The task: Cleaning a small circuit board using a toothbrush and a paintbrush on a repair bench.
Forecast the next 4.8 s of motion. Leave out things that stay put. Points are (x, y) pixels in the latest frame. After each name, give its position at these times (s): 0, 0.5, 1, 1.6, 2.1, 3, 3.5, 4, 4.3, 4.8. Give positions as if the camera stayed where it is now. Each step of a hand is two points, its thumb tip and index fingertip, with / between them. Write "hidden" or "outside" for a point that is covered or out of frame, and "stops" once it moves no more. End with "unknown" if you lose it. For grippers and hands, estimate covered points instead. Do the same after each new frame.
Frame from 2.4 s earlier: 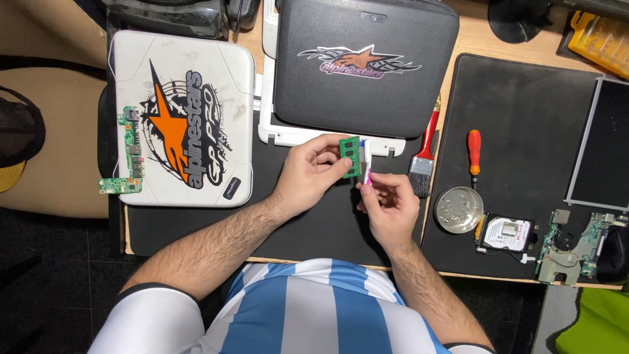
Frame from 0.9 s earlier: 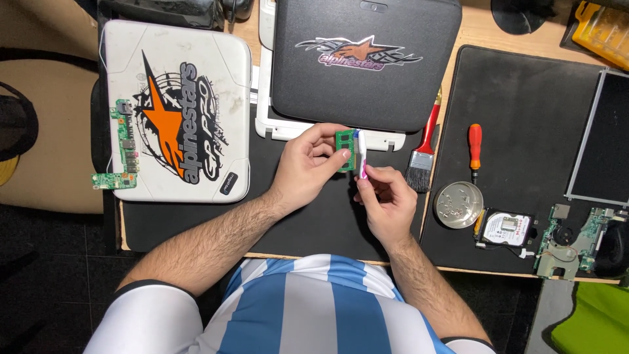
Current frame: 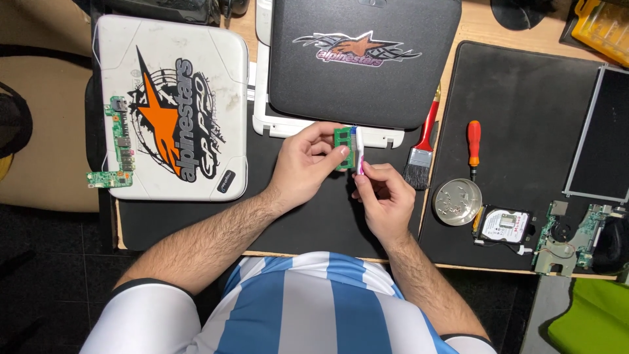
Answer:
small green RAM module: (344, 148) (340, 140) (339, 138) (338, 137) (345, 151) (343, 149) (335, 135) (337, 140) (337, 138) (318, 118)
left hand: (343, 149)/(345, 128) (343, 145)/(343, 123) (340, 141)/(341, 119) (341, 142)/(342, 119) (348, 149)/(348, 125) (346, 146)/(345, 122) (338, 139)/(337, 116) (342, 143)/(340, 120) (342, 143)/(340, 119) (319, 122)/(313, 99)

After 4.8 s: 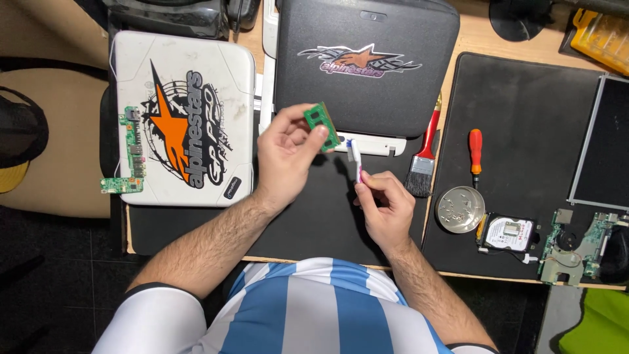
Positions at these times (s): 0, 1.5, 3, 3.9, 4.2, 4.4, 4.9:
small green RAM module: (321, 126) (342, 149) (359, 174) (336, 141) (342, 148) (330, 135) (344, 154)
white and pink toothbrush: (359, 170) (357, 170) (360, 149) (358, 169) (358, 168) (353, 171) (360, 169)
left hand: (322, 130)/(317, 108) (346, 154)/(347, 134) (358, 170)/(360, 150) (337, 144)/(336, 125) (342, 149)/(341, 128) (335, 140)/(333, 120) (345, 153)/(345, 131)

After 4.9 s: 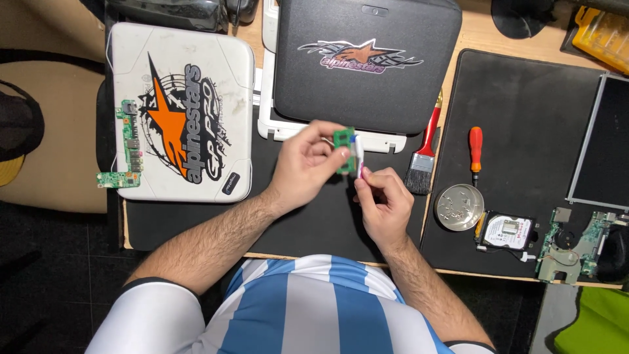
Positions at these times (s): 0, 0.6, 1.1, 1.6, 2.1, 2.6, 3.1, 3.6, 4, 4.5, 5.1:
small green RAM module: (344, 150) (338, 140) (345, 148) (347, 152) (338, 141) (345, 152) (336, 138) (347, 149) (343, 150) (359, 164) (372, 165)
white and pink toothbrush: (360, 166) (365, 165) (370, 161) (363, 163) (356, 164) (359, 164) (355, 165) (369, 161) (357, 165) (374, 160) (386, 168)
left hand: (346, 149)/(345, 127) (338, 143)/(339, 122) (345, 149)/(347, 130) (346, 152)/(348, 134) (342, 145)/(343, 124) (345, 149)/(345, 126) (341, 143)/(339, 122) (346, 150)/(346, 132) (345, 151)/(346, 133) (359, 167)/(365, 155) (354, 162)/(365, 137)
right hand: (359, 177)/(361, 175) (364, 176)/(366, 170) (368, 173)/(370, 167) (362, 176)/(365, 170) (359, 177)/(360, 173) (360, 176)/(361, 172) (358, 177)/(359, 174) (366, 173)/(368, 170) (364, 176)/(366, 172) (373, 173)/(375, 168) (370, 183)/(389, 171)

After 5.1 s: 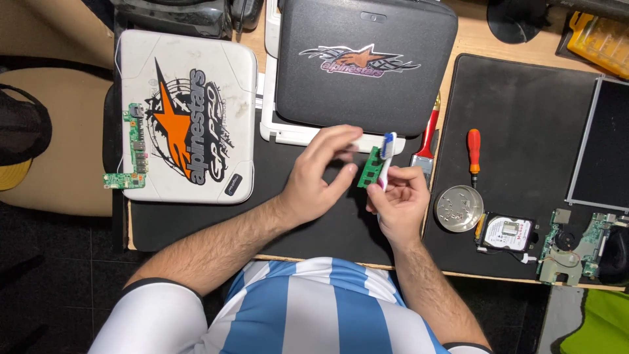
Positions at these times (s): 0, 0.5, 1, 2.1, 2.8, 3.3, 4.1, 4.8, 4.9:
small green RAM module: (371, 167) (350, 155) (347, 150) (338, 139) (341, 146) (350, 153) (348, 157) (332, 137) (343, 149)
white and pink toothbrush: (385, 170) (373, 168) (365, 166) (357, 167) (358, 166) (368, 160) (362, 167) stops
left hand: (354, 163)/(364, 139) (349, 157)/(350, 137) (345, 152)/(346, 134) (342, 145)/(340, 123) (343, 148)/(341, 127) (347, 152)/(347, 132) (347, 157)/(349, 139) (337, 141)/(334, 123) (342, 148)/(340, 130)
right hand: (370, 185)/(388, 173) (366, 185)/(379, 171) (361, 181)/(369, 170) (359, 179)/(360, 172) (359, 178)/(360, 172) (366, 174)/(367, 169) (366, 177)/(368, 172) (358, 181)/(359, 176) (359, 179)/(361, 174)

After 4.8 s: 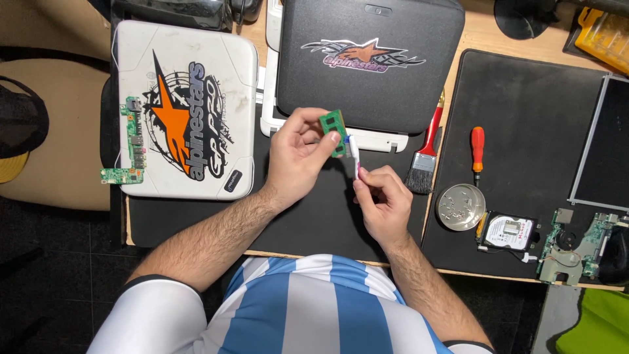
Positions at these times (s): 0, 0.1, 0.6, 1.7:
small green RAM module: (333, 133) (345, 145) (353, 154) (286, 190)
white and pink toothbrush: (357, 165) (360, 164) (372, 159) (330, 171)
left hand: (338, 138)/(336, 119) (344, 145)/(342, 126) (352, 153)/(352, 133) (283, 192)/(273, 171)
right hand: (359, 178)/(360, 173) (361, 176)/(362, 171) (370, 173)/(371, 167) (319, 187)/(338, 165)

